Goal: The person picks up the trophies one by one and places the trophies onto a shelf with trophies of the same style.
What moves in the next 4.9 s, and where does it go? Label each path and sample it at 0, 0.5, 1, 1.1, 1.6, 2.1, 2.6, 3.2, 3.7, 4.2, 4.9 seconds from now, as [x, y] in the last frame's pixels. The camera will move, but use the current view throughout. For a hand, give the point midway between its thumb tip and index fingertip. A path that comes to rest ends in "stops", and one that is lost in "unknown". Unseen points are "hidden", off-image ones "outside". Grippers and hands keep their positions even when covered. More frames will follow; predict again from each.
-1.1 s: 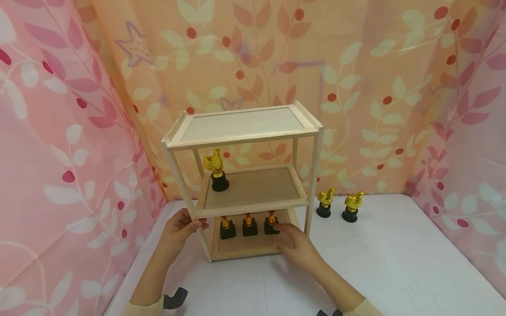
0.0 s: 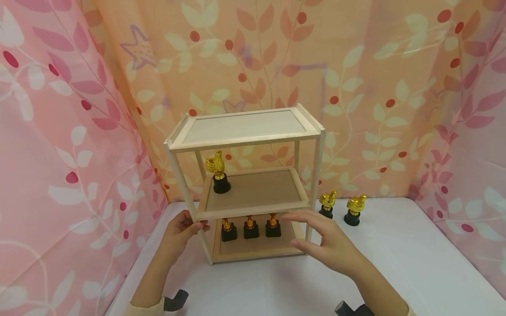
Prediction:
right hand: [288, 232] [325, 212] [356, 189] [360, 187] [367, 189] [368, 198] [364, 209] [357, 216] [355, 218] [355, 218] [358, 212]

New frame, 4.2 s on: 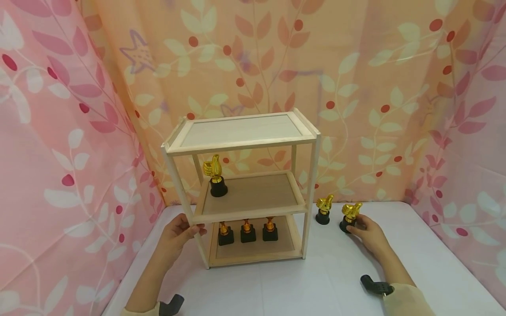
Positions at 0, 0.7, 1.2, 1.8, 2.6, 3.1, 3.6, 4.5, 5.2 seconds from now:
gold thumbs-up trophy with round black base: [349, 217] [355, 212] [356, 199] [349, 193] [346, 191] [345, 192] [320, 198] [281, 196] [259, 188]
right hand: [352, 222] [354, 215] [356, 203] [350, 196] [347, 194] [345, 197] [323, 207] [284, 202] [264, 192]

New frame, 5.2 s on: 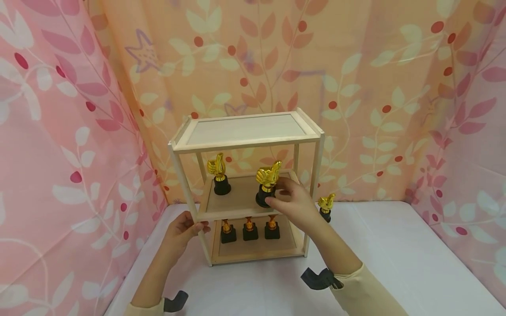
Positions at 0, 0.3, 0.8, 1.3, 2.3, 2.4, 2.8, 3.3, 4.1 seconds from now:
gold thumbs-up trophy with round black base: [266, 184] [260, 181] [252, 178] [249, 173] [244, 173] stops
right hand: [267, 190] [260, 187] [253, 182] [250, 179] stops

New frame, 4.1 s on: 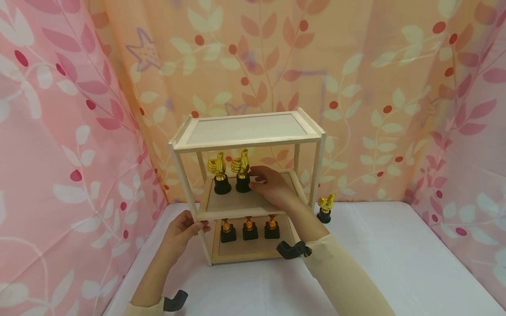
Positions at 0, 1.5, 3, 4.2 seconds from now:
right hand: [248, 177] [273, 198] [327, 189] [340, 185]

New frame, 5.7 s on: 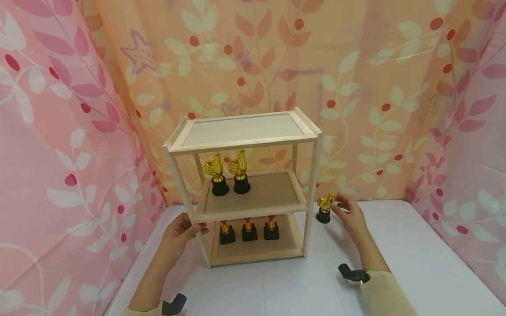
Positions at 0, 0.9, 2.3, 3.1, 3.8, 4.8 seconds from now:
gold thumbs-up trophy with round black base: [324, 209] [324, 209] [323, 212] [325, 202] [330, 189] [338, 179]
right hand: [335, 201] [329, 208] [325, 215] [326, 205] [330, 194] [339, 184]

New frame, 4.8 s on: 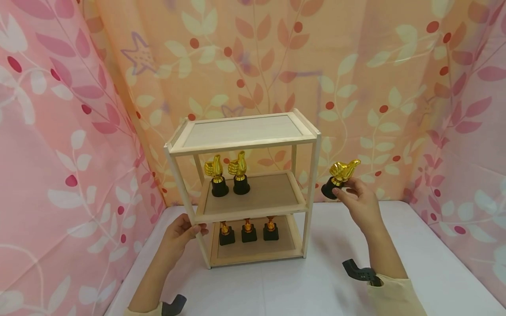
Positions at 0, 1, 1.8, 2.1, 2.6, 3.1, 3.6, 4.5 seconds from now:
gold thumbs-up trophy with round black base: [337, 180] [342, 178] [331, 186] [326, 190] [314, 196] [302, 201] [289, 206] [275, 191]
right hand: [338, 184] [342, 185] [330, 194] [326, 197] [314, 204] [302, 209] [290, 214] [277, 200]

